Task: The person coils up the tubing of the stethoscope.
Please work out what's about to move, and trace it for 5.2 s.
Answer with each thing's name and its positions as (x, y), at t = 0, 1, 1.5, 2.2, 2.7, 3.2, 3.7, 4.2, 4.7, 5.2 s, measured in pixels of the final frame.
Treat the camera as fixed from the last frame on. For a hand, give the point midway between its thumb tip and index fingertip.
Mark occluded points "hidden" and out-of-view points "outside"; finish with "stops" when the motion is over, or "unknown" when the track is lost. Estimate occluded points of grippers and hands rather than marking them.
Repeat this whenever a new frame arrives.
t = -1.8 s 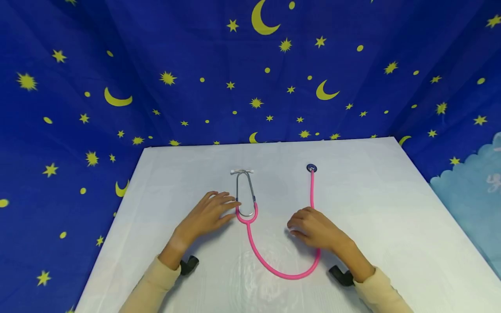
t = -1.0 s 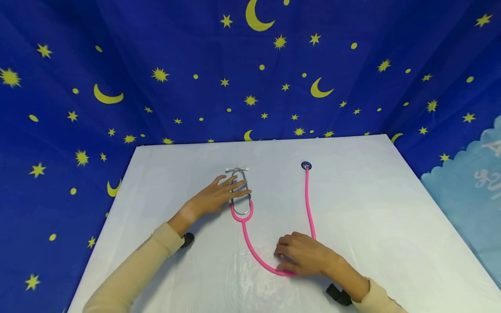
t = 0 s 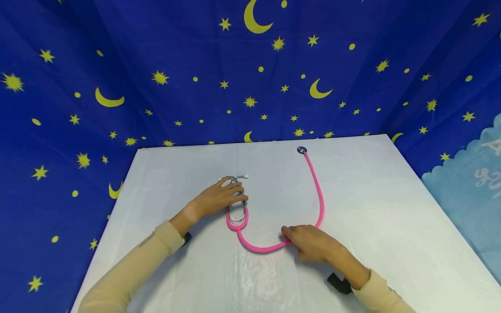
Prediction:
pink stethoscope: (246, 244) (277, 216) (274, 188) (280, 195) (285, 219) (285, 204) (278, 191) (277, 186) (271, 183) (277, 191)
left hand: (237, 199) (237, 193) (230, 185) (249, 193) (266, 215) (264, 205) (258, 193) (259, 189) (255, 190) (261, 197)
right hand: (293, 244) (305, 213) (305, 206) (277, 224) (280, 199) (275, 200) (269, 215) (270, 221) (282, 229) (287, 219)

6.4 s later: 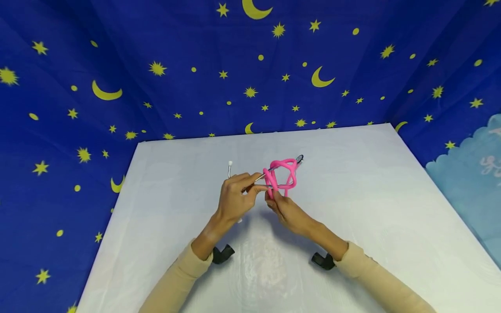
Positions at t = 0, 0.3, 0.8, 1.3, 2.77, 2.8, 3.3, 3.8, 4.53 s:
pink stethoscope: (277, 177) (271, 176) (258, 175) (273, 200) (273, 191) (271, 188) (255, 175) (261, 189) (275, 213)
left hand: (264, 183) (257, 180) (247, 178) (260, 199) (260, 190) (259, 188) (244, 175) (252, 189) (265, 211)
right hand: (267, 201) (271, 207) (280, 218) (286, 204) (269, 193) (269, 194) (272, 222) (279, 219) (274, 191)

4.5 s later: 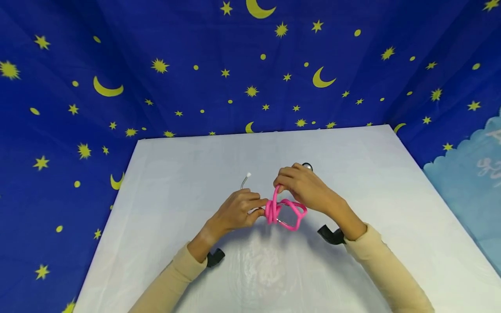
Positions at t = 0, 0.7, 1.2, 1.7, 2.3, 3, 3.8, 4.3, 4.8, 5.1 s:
pink stethoscope: (276, 211) (269, 190) (262, 181) (265, 181) (269, 185) (273, 188) (273, 184) (273, 184) (275, 182) (276, 179)
left hand: (265, 209) (258, 189) (253, 184) (253, 183) (256, 189) (259, 191) (257, 188) (259, 187) (262, 185) (263, 182)
right hand: (275, 190) (270, 195) (268, 200) (270, 210) (278, 215) (282, 216) (283, 208) (278, 199) (279, 188) (282, 179)

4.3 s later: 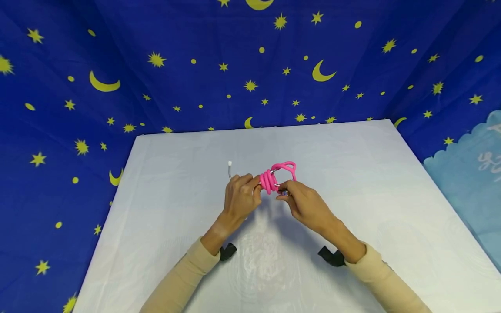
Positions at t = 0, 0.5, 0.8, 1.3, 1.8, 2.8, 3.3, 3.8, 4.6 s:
pink stethoscope: (272, 180) (274, 178) (275, 175) (277, 175) (277, 175) (282, 176) (279, 175) stops
left hand: (258, 183) (261, 181) (262, 178) (265, 179) stops
right hand: (277, 195) (278, 184) (281, 175) (287, 173) (294, 171) (305, 172) (307, 172) (296, 167) (291, 168)

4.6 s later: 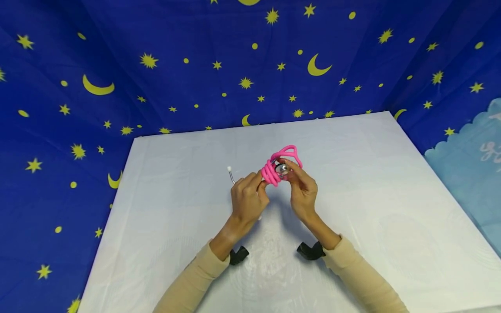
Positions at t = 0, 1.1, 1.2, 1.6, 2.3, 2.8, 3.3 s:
right hand: (286, 166) (296, 156) (289, 157) (276, 161) (284, 164) (281, 171) unknown

